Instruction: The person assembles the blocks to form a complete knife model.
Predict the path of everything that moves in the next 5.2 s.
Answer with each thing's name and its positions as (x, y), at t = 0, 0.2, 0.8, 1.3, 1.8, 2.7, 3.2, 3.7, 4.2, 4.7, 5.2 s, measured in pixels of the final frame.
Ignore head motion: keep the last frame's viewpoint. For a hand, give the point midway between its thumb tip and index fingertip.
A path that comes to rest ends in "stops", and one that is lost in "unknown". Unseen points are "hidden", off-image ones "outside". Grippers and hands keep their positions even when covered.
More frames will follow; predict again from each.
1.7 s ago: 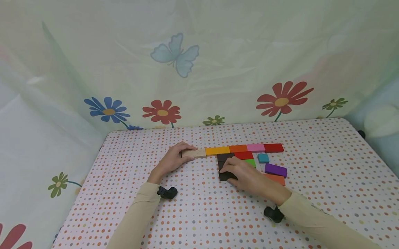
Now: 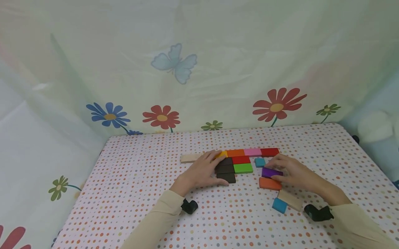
purple rectangular block: (272, 173) (272, 173) (273, 172) (278, 171) (247, 173) (245, 177) stops
small teal square block: (260, 162) (260, 162) (260, 162) (260, 162) (260, 162) (260, 162) (259, 164) (263, 165) (281, 168) (286, 170) (286, 170)
right hand: (276, 174) (278, 174) (279, 174) (283, 173) (253, 176) (252, 179) (255, 169) (266, 169) (283, 172) (278, 177) (272, 185)

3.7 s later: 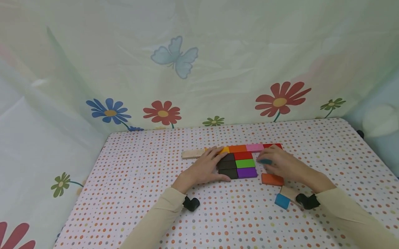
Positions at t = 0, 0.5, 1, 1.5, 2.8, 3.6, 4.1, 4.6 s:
small teal square block: (266, 161) (284, 164) (289, 165) stops
orange rectangular block: (272, 180) (272, 180) (272, 180) (272, 179) (263, 156) (262, 155) stops
left hand: (237, 165) (238, 165) (252, 165) (254, 165) unknown
right hand: (269, 165) (285, 169) (281, 173) (274, 182) (268, 157) (267, 156) (266, 157) (269, 153)

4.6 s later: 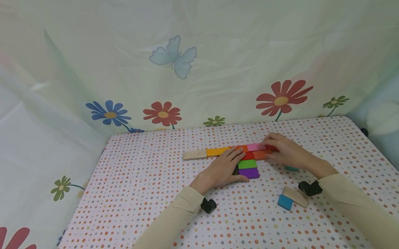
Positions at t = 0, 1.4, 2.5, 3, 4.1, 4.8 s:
plain wooden rectangular block: (295, 196) (288, 182) (265, 164) stops
right hand: (271, 153) (293, 185) (271, 166) (272, 167) (281, 148) (282, 148)

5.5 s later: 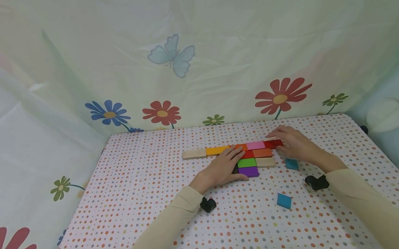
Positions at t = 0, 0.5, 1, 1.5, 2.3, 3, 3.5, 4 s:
small teal square block: (292, 164) hidden hidden hidden (292, 164) (279, 152) stops
right hand: (280, 145) (275, 165) (274, 165) (275, 164) (299, 166) (287, 153) stops

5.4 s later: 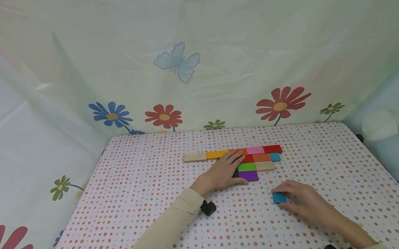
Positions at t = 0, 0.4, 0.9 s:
small blue square block: (279, 198) (268, 177) (264, 176)
right hand: (283, 200) (273, 179) (270, 177)

